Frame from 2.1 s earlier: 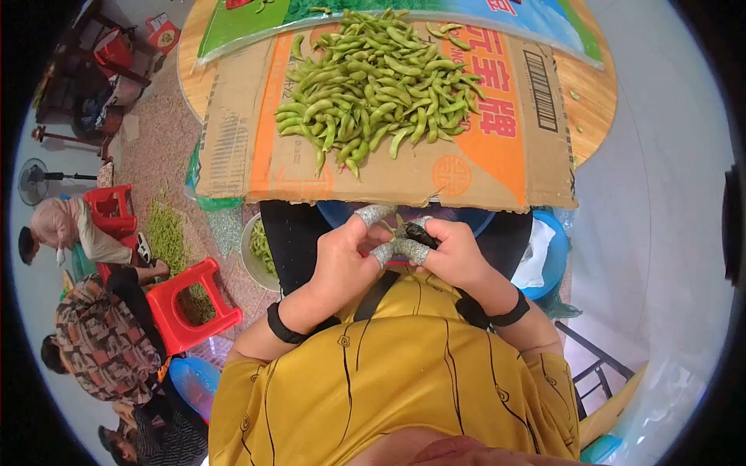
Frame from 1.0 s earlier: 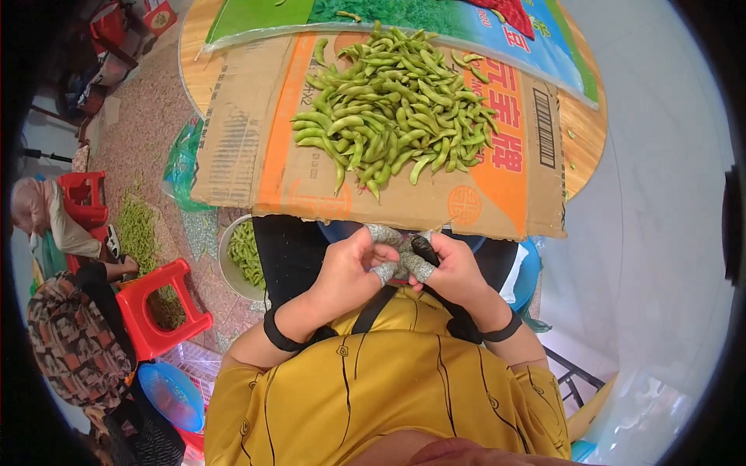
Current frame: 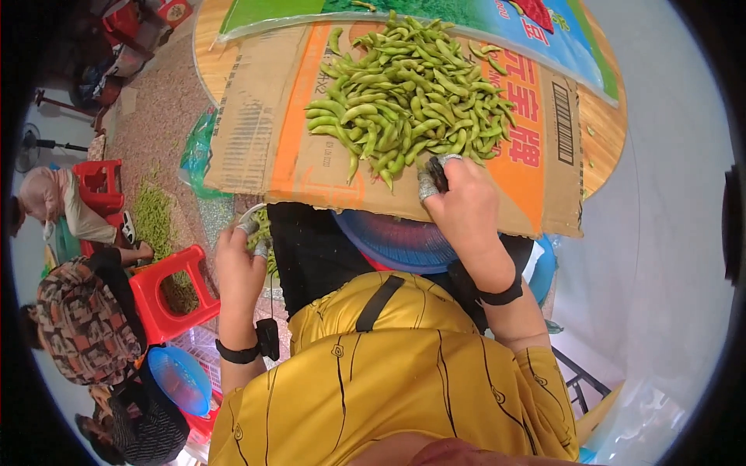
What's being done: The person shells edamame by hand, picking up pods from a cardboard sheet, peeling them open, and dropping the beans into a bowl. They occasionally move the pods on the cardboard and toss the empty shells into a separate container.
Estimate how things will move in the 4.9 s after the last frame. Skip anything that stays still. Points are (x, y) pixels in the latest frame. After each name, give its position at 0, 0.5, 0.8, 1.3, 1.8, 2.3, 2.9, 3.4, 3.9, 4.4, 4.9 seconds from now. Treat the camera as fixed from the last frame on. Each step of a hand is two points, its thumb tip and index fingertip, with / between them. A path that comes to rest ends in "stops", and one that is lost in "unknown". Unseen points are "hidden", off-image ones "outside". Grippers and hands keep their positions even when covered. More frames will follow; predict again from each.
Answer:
small black-wrapped knife: (437, 175) (461, 239) (457, 236) (449, 246) (452, 267) (449, 254) (459, 224) (478, 175) (466, 227) (462, 231) (454, 245)
green edamame pod: hidden (434, 241) (428, 243) (429, 232) (429, 258) (425, 262) (328, 233) hidden hidden hidden hidden
green edamame pod: hidden hidden hidden hidden hidden hidden hidden (445, 182) (434, 212) (437, 221) (433, 242)
left hand: (253, 242)/(250, 224) (418, 249)/(430, 223) (414, 250)/(422, 222) (415, 244)/(415, 210) (415, 253)/(430, 237) (408, 256)/(426, 239) (316, 243)/(326, 230) (403, 222)/(407, 193) (434, 227)/(440, 212) (425, 230)/(424, 218) (428, 253)/(428, 232)
right hand: (433, 183)/(444, 175) (436, 257)/(439, 245) (434, 252)/(435, 239) (441, 266)/(432, 237) (434, 273)/(426, 259) (431, 267)/(427, 247) (445, 228)/(450, 212) (455, 179)/(465, 172) (455, 241)/(451, 216) (455, 245)/(443, 220) (456, 264)/(438, 244)

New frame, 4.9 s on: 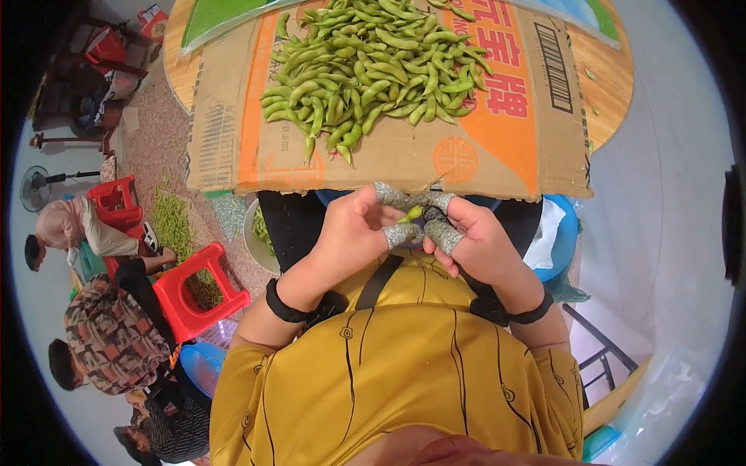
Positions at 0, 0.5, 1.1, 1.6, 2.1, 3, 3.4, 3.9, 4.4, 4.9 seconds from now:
small black-wrapped knife: (435, 217) (440, 217) (440, 215) (449, 207) (444, 204) (435, 217) (428, 218) (388, 130) (437, 196) (441, 198)
green edamame pod: (411, 214) (420, 215) (416, 213) (421, 211) (416, 213) (413, 250) (398, 242) hidden hidden hidden
green edamame pod: (372, 119) (372, 119) (372, 119) (372, 119) (372, 119) (372, 119) (372, 119) (373, 123) (390, 198) (407, 178)
left hand: (408, 227)/(408, 204) (400, 215)/(414, 186) (390, 224)/(411, 194) (396, 230)/(411, 197) (399, 232)/(417, 193) (400, 238)/(407, 198) (384, 227)/(396, 201) (240, 234)/(237, 220) (385, 203)/(391, 172) (398, 199)/(405, 166)
right hand: (440, 237)/(417, 217) (439, 242)/(417, 220) (424, 226)/(422, 214) (428, 219)/(425, 211) (426, 220)/(414, 216) (416, 231)/(411, 233) (410, 231)/(416, 215) (385, 147)/(396, 130) (412, 212)/(405, 192) (434, 215)/(421, 199)

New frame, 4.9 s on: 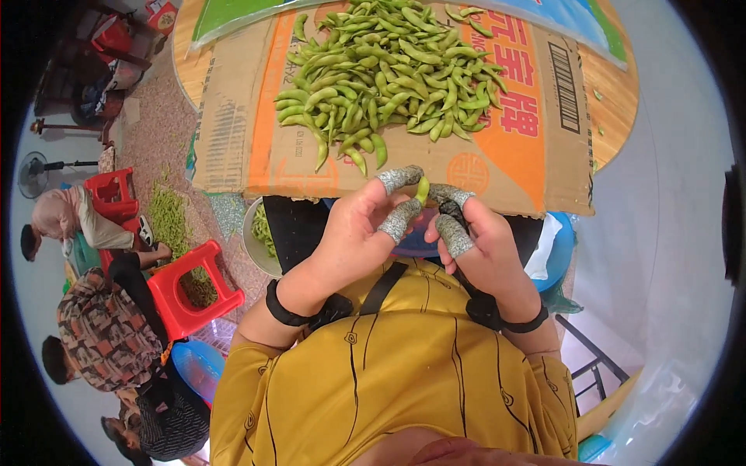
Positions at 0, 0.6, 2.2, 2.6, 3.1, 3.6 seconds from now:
small black-wrapped knife: (452, 212) (450, 213) (458, 214) (454, 223) (452, 242) (447, 235)
green edamame pod: (422, 191) (430, 199) (432, 233) (429, 230) (418, 260) (407, 222)
left hand: (411, 211)/(418, 179) (402, 218)/(428, 181) (406, 238)/(420, 233) (412, 245)/(423, 214) (401, 252)/(424, 221) (395, 227)/(404, 214)
right hand: (445, 228)/(433, 212) (442, 223)/(432, 209) (443, 233)/(438, 230) (434, 237)/(430, 230) (427, 264)/(420, 256) (421, 243)/(421, 229)

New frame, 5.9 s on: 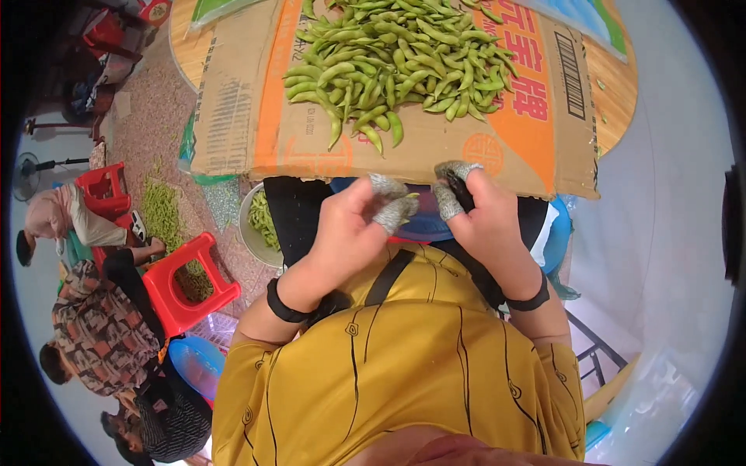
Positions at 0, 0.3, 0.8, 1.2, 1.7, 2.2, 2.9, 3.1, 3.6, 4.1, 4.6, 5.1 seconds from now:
small black-wrapped knife: (459, 191) (412, 133) (443, 195) (470, 191) (460, 205) (458, 197) (461, 208) (459, 209) (465, 219) (463, 221) (473, 202) (477, 193)
green edamame pod: (411, 197) (281, 189) hidden hidden hidden hidden hidden hidden hidden hidden hidden hidden
green edamame pod: (395, 128) (396, 125) (403, 182) (420, 176) (437, 187) (439, 189) (436, 191) (437, 194) (442, 201) (442, 210) stops
left hand: (395, 206)/(397, 191) (277, 205)/(273, 189) (400, 194)/(404, 169) (416, 197)/(422, 166) (425, 206)/(430, 183) (419, 209)/(419, 165) (420, 211)/(417, 161) (414, 209)/(421, 164) (427, 208)/(433, 181) (422, 195)/(429, 185) (418, 195)/(434, 188) (304, 218)/(303, 196)
right hand: (445, 204)/(450, 184) (410, 149)/(418, 126) (425, 196)/(431, 176) (463, 205)/(452, 179) (463, 228)/(441, 203) (459, 219)/(437, 194) (458, 226)/(442, 207) (453, 223)/(438, 205) (455, 220)/(441, 205) (452, 232)/(439, 211) (457, 215)/(450, 196) (456, 211)/(449, 193)

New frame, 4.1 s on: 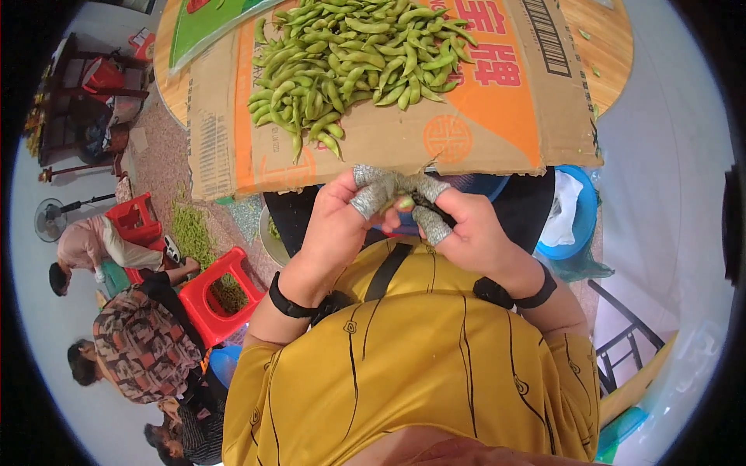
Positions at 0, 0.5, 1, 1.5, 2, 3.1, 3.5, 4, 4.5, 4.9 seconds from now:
small black-wrapped knife: (435, 211) (443, 189) (448, 179) (444, 193) (442, 199) hidden hidden hidden (426, 224) (422, 258)
small green edamame piece: hidden hidden hidden hidden hidden hidden hidden (413, 191) (401, 221) (387, 239)
left hand: (385, 190)/(393, 179) (386, 191)/(402, 181) (291, 226)/(286, 206) (399, 218)/(412, 219) (397, 206)/(403, 186) (280, 253)/(282, 236) (314, 235)/(317, 218) (354, 224)/(361, 206) (393, 227)/(393, 210) (383, 251)/(382, 229)
right hand: (425, 223)/(406, 204) (426, 205)/(418, 186) (425, 202)/(419, 183) (422, 214)/(416, 200) (433, 215)/(425, 202) (393, 169)/(390, 144) (384, 164)/(379, 141) (414, 194)/(420, 180) (418, 239)/(420, 220) (414, 272)/(410, 249)

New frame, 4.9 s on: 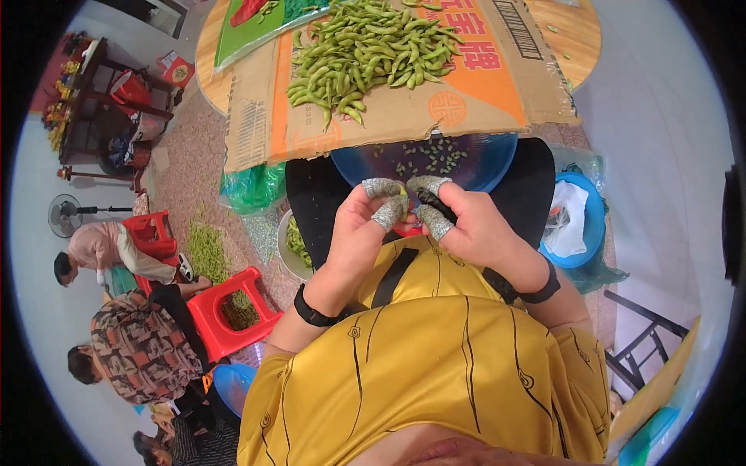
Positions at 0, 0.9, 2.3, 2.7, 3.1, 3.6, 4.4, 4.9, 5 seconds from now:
small black-wrapped knife: (435, 204) (440, 184) (437, 132) (444, 125) (441, 137) (453, 160) (497, 33) stops
small green edamame piece: (403, 191) (420, 185) (426, 176) (417, 156) (417, 161) hidden hidden hidden hidden
left hand: (399, 205)/(398, 186) (405, 197)/(404, 165) (418, 186)/(413, 144) (414, 171)/(406, 133) (410, 172)/(412, 143) (388, 197)/(396, 181) (398, 125)/(360, 76) (395, 118)/(336, 70) (393, 119)/(330, 70)
right hand: (428, 217)/(424, 198) (433, 204)/(416, 183) (429, 164)/(427, 171) (427, 159)/(426, 153) (421, 176)/(424, 163) (445, 184)/(446, 175) (382, 122)/(364, 111) (366, 143)/(351, 134) (365, 143)/(349, 136)

